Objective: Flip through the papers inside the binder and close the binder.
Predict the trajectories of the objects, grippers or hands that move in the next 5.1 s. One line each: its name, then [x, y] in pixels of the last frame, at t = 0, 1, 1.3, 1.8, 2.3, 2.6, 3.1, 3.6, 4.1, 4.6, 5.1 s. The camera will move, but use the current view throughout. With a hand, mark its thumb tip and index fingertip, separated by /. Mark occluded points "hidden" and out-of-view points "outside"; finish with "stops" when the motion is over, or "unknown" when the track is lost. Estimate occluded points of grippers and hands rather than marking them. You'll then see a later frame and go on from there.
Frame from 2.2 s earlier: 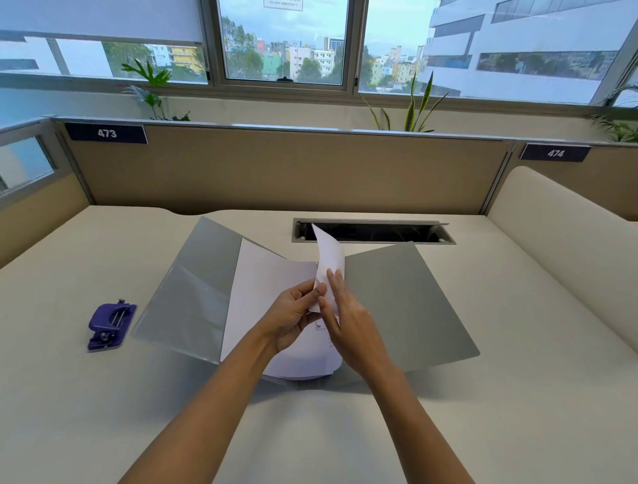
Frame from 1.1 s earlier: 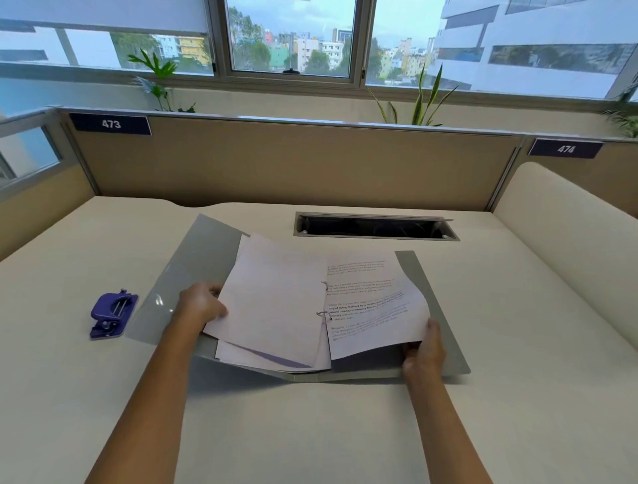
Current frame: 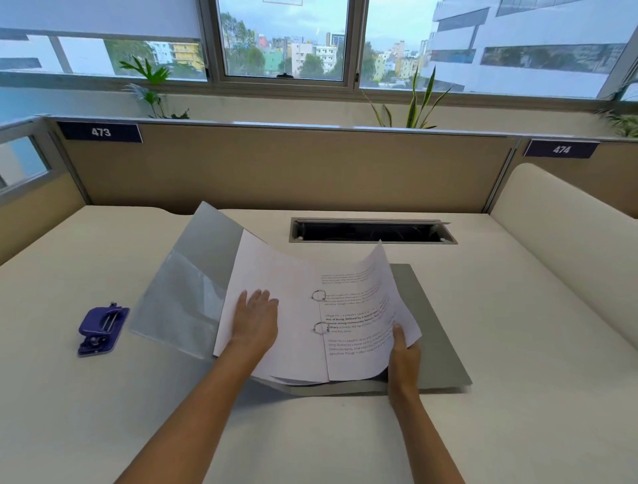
stack of white printed papers: [319, 311] [274, 308] [271, 313] [273, 316] [278, 309] [282, 303] [284, 300] [284, 299] [288, 297] [296, 294] [326, 292]
left hand: [268, 308]/[274, 291] [245, 278]/[246, 282] [229, 288]/[226, 287] [194, 270]/[174, 248] [183, 254]/[184, 259] [195, 245]/[194, 249] [198, 241]/[194, 243] [198, 235]/[193, 237] [199, 242]/[196, 243] [193, 241]/[191, 240] [297, 249]/[300, 258]
right hand: [397, 323]/[394, 314] [312, 316]/[333, 285] [342, 330]/[357, 308] [348, 338]/[354, 314] [304, 331]/[309, 312] [242, 345]/[259, 306] [238, 336]/[258, 297] [285, 320]/[300, 282] [250, 334]/[260, 306] [297, 315]/[294, 299] [325, 298]/[348, 268]

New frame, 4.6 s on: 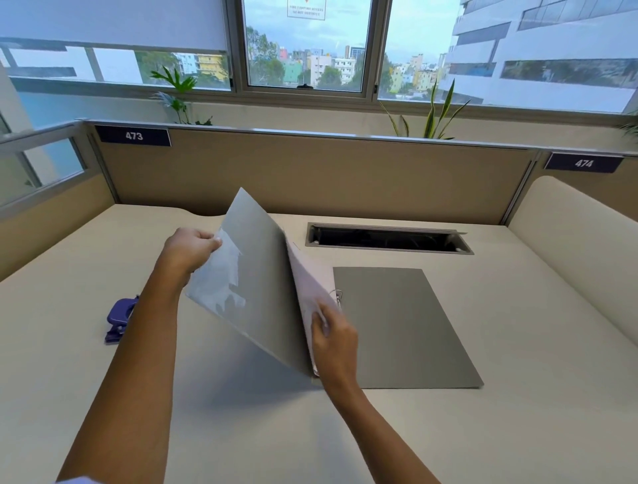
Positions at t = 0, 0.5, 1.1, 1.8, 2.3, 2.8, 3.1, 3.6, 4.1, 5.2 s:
stack of white printed papers: [313, 294] [343, 292] [358, 289] [353, 296] [335, 285] [338, 286] [336, 286] [340, 286] [351, 287] [349, 313]
left hand: [218, 238]/[216, 237] [316, 250]/[318, 259] [342, 309]/[331, 299] [340, 274]/[343, 277] [339, 246]/[358, 270] [341, 246]/[356, 266] [342, 246]/[361, 268] [337, 250]/[358, 268] [309, 257]/[318, 259] [300, 255]/[310, 260]
right hand: [314, 313]/[311, 298] [343, 298]/[366, 269] [378, 284]/[386, 263] [361, 266]/[356, 253] [344, 261]/[331, 268] [338, 263]/[327, 270] [337, 264]/[328, 268] [346, 272]/[336, 268] [407, 287]/[396, 281] [438, 353]/[427, 333]

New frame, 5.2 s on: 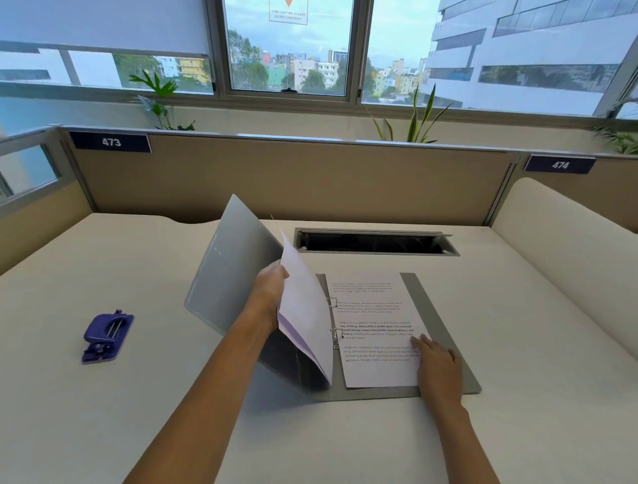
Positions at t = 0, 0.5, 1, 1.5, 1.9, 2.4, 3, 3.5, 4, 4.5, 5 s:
stack of white printed papers: [339, 321] [335, 322] [332, 318] [332, 317] [334, 300] [352, 316] [343, 317] [344, 322] [345, 323] [345, 322] [341, 316]
left hand: [288, 264]/[298, 269] [308, 263]/[323, 270] [312, 262]/[318, 264] [316, 262]/[327, 263] [308, 259]/[319, 270] [292, 257]/[304, 265] [295, 260]/[309, 268] [311, 266]/[319, 265] [317, 270]/[322, 266] [324, 272]/[325, 266] [315, 260]/[330, 265]
right hand: [429, 357]/[417, 337] [323, 271]/[317, 269] [307, 272]/[297, 271] [319, 276]/[309, 275] [345, 280]/[338, 273] [430, 333]/[430, 325] [374, 292]/[375, 280] [309, 272]/[312, 264] [312, 277]/[311, 269] [320, 277]/[312, 270] [315, 276]/[322, 265]

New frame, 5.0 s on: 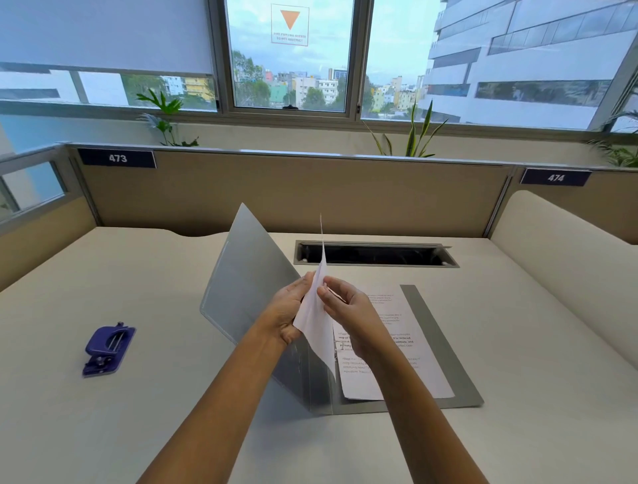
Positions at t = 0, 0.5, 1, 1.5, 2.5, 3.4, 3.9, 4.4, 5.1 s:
grey ring binder: [319, 335] [319, 335] [319, 335] [319, 335] [319, 338] [341, 331] [393, 322] [386, 337] [326, 291]
stack of white printed papers: [341, 327] [339, 315] [356, 329] [352, 336] [384, 338] [380, 341] [380, 341] hidden hidden
left hand: [314, 272]/[330, 276] [313, 281]/[322, 274] [293, 281]/[300, 268] [313, 284]/[324, 269] [223, 246]/[221, 230] [300, 227]/[304, 216] [358, 333]/[340, 314] [346, 346]/[332, 353] [284, 303]/[282, 311]
right hand: [315, 287]/[321, 276] [348, 291]/[348, 279] [437, 340]/[434, 328] [378, 304]/[383, 295] [441, 340]/[432, 320] [390, 358]/[395, 336] [508, 335]/[476, 327] [443, 355]/[456, 354] [375, 316]/[384, 307]

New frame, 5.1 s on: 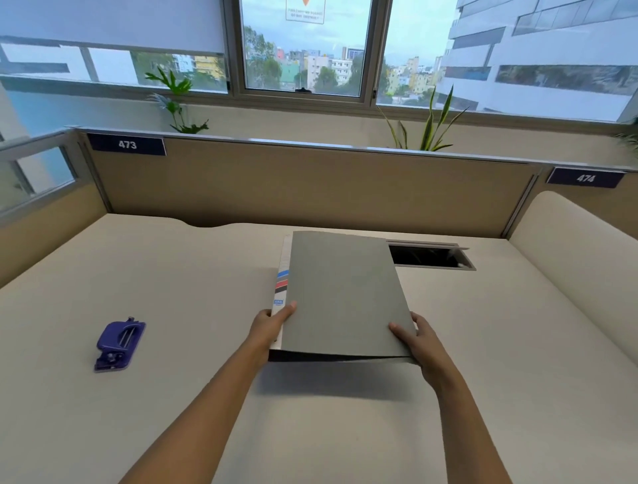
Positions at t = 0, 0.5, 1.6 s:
grey ring binder: [339, 294] [277, 244] [255, 251]
left hand: [296, 306]/[293, 313] [235, 248]/[235, 255] [210, 248]/[208, 250]
right hand: [390, 323]/[399, 313] [321, 264]/[327, 253] [293, 270]/[306, 267]

